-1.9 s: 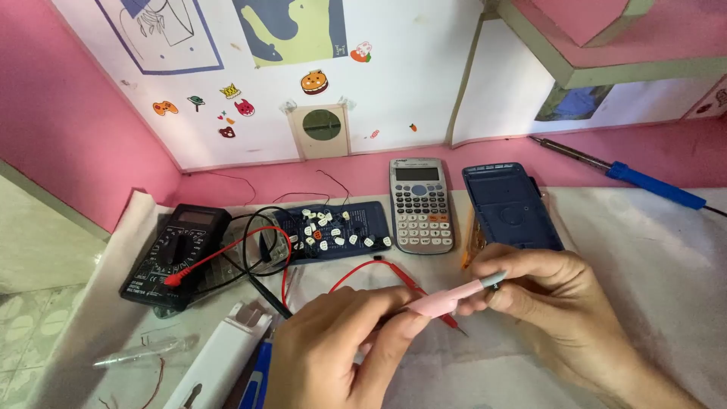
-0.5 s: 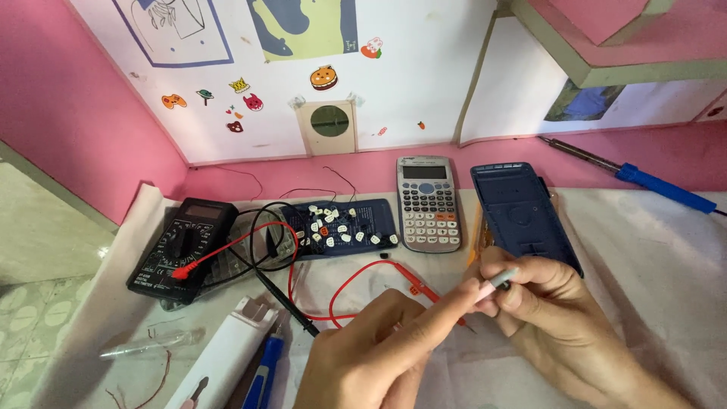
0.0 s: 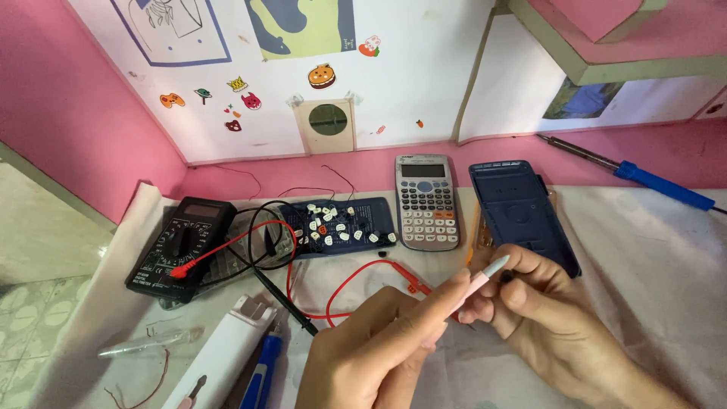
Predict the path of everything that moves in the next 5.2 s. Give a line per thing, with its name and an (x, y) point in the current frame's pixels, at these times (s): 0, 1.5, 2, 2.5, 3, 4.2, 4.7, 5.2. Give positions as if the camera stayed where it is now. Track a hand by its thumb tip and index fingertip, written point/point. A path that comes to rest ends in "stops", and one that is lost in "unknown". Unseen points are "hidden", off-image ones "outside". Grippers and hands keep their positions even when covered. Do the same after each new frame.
pink cleaning pen with gray tip: (452, 304) (420, 294) (461, 317) (453, 313) (458, 311) (451, 313) (456, 321) (435, 298)
small black calculator key: (507, 276) (466, 302) hidden hidden hidden (497, 275) (496, 276) (484, 266)
left hand: (418, 326)/(455, 284) (432, 308)/(451, 279) (450, 338)/(470, 296) (446, 332)/(461, 293) (448, 337)/(462, 295) (446, 328)/(460, 296) (450, 336)/(468, 299) (426, 314)/(449, 283)
right hand: (507, 290)/(483, 286) (466, 303)/(445, 303) (500, 288)/(508, 304) (495, 287)/(489, 290) (493, 287)/(483, 293) (492, 280)/(481, 287) (495, 285)/(490, 294) (484, 271)/(473, 286)

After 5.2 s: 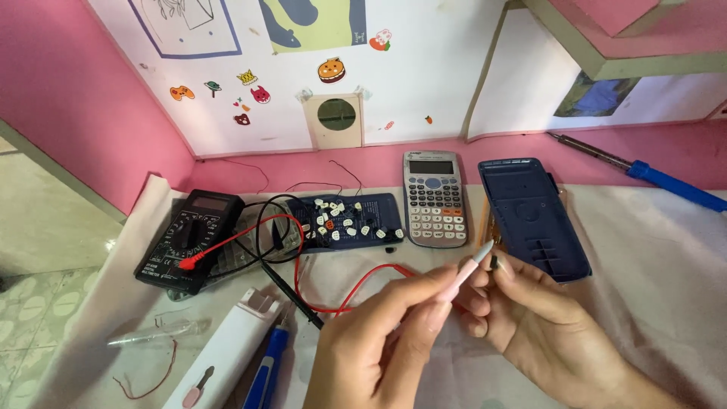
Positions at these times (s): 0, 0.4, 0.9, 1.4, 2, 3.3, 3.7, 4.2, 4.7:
pink cleaning pen with gray tip: (446, 293) (455, 304) (455, 304) (454, 303) (452, 301) (442, 290) (447, 292) (465, 311) (380, 259)
small black calculator key: (494, 262) (494, 268) hidden hidden hidden (491, 241) (497, 254) hidden hidden
left hand: (438, 308)/(461, 278) (454, 317)/(469, 287) (452, 320)/(468, 288) (450, 318)/(471, 282) (449, 315)/(468, 281) (434, 306)/(453, 277) (440, 310)/(457, 281) (461, 328)/(479, 295) (376, 265)/(396, 236)
right hand: (494, 267)/(483, 283) (492, 270)/(465, 275) (490, 274)/(463, 274) (491, 272)/(472, 279) (485, 273)/(466, 281) (500, 249)/(486, 257) (501, 260)/(494, 271) (499, 276)/(498, 278) (542, 200)/(540, 193)

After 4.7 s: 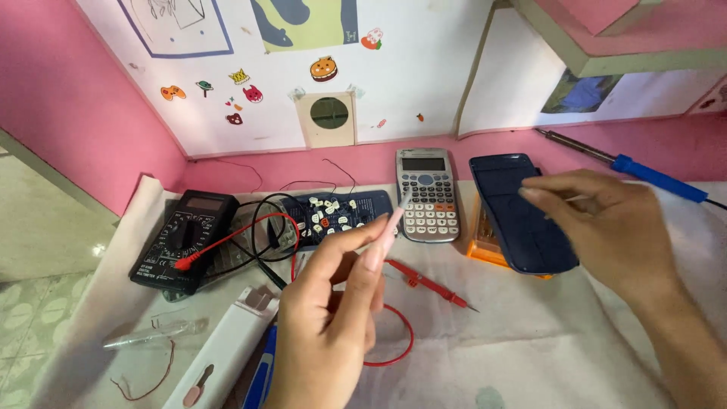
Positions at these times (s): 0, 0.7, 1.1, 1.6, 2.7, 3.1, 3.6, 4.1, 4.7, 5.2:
pink cleaning pen with gray tip: (377, 250) (274, 186) (263, 188) (289, 194) (409, 283) (415, 290) (417, 291) (428, 293) stops
small white calculator key: hidden hidden hidden hidden (447, 266) (449, 271) (451, 271) (460, 279) stops
left hand: (374, 255)/(392, 228) (263, 190)/(282, 173) (248, 191)/(269, 172) (276, 201)/(296, 182) (416, 284)/(436, 256) (419, 291)/(439, 266) (415, 294)/(440, 267) (421, 303)/(446, 267) (419, 308)/(446, 269) (415, 301)/(444, 266)
right hand: (530, 191)/(528, 184) (403, 210)/(394, 215) (352, 223)/(343, 224) (390, 224)/(386, 215) (445, 288)/(433, 258) (446, 293)/(440, 259) (455, 285)/(449, 260) (459, 288)/(457, 258) stops

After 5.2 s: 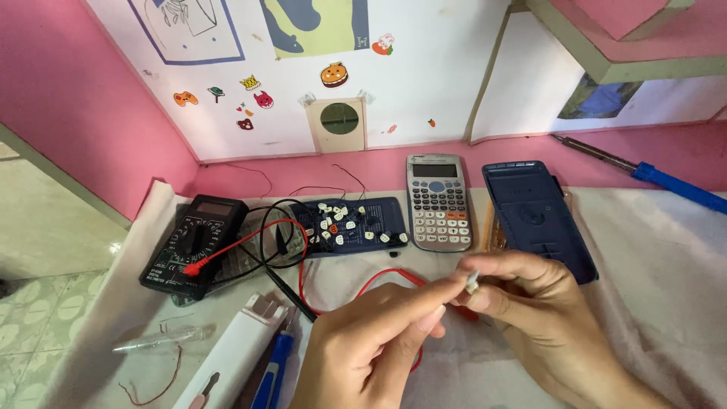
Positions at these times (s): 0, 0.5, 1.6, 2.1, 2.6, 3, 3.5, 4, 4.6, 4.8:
left hand: (428, 314)/(459, 278) (428, 313)/(458, 280) (425, 317)/(461, 284) (430, 323)/(458, 283) (426, 327)/(463, 287) (429, 322)/(459, 281) (426, 318)/(455, 276) (430, 319)/(461, 283) (435, 321)/(456, 282) (438, 326)/(466, 293)
right hand: (472, 298)/(468, 265) (470, 298)/(468, 264) (473, 297)/(470, 264) (473, 296)/(472, 264) (475, 301)/(474, 267) (472, 300)/(471, 266) (470, 299)/(467, 262) (471, 300)/(469, 262) (474, 292)/(468, 277) (475, 300)/(472, 282)

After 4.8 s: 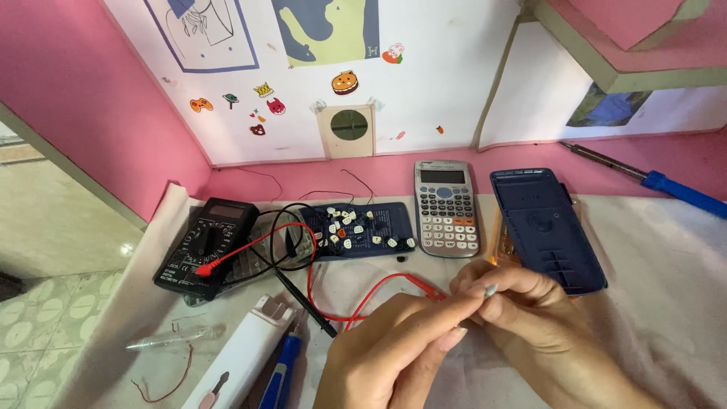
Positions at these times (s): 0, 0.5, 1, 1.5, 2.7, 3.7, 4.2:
small white calculator key: hidden hidden hidden hidden (511, 286) (497, 290) (491, 293)
right hand: (486, 307)/(482, 289) (500, 306)/(487, 292) (503, 312)/(494, 294) (507, 306)/(503, 282) (507, 290)/(489, 294) (501, 294)/(479, 301) (486, 302)/(474, 328)

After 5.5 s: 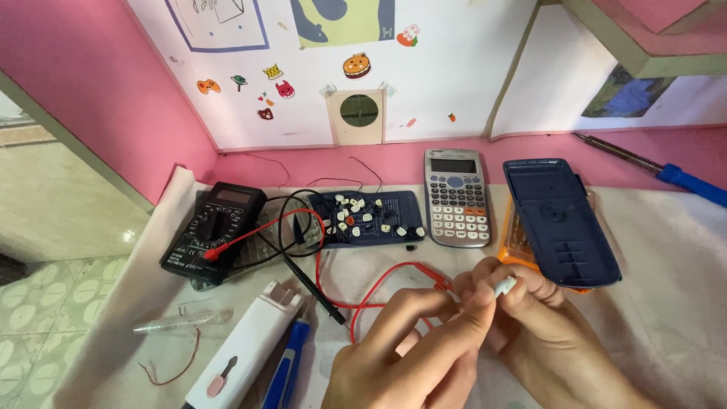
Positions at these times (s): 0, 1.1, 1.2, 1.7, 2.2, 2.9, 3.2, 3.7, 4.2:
pink cleaning pen with gray tip: (473, 317) (428, 285) (424, 281) (449, 300) (484, 315) (480, 313) (474, 306) (478, 312) (470, 308)
small white calculator key: (509, 284) (490, 272) (485, 279) (490, 277) (493, 285) (497, 294) (499, 297) (502, 307) (499, 294)
left hand: (459, 316)/(491, 297) (442, 283)/(453, 264) (438, 283)/(455, 253) (458, 301)/(462, 264) (484, 323)/(493, 280) (474, 313)/(492, 277) (472, 314)/(489, 274) (480, 322)/(496, 276) (476, 316)/(488, 275)
right hand: (511, 285)/(490, 304) (503, 282)/(478, 259) (494, 297)/(474, 263) (499, 294)/(483, 264) (498, 307)/(485, 287) (502, 313)/(484, 302) (500, 308)/(478, 283) (510, 317)/(481, 297) (505, 293)/(476, 289)

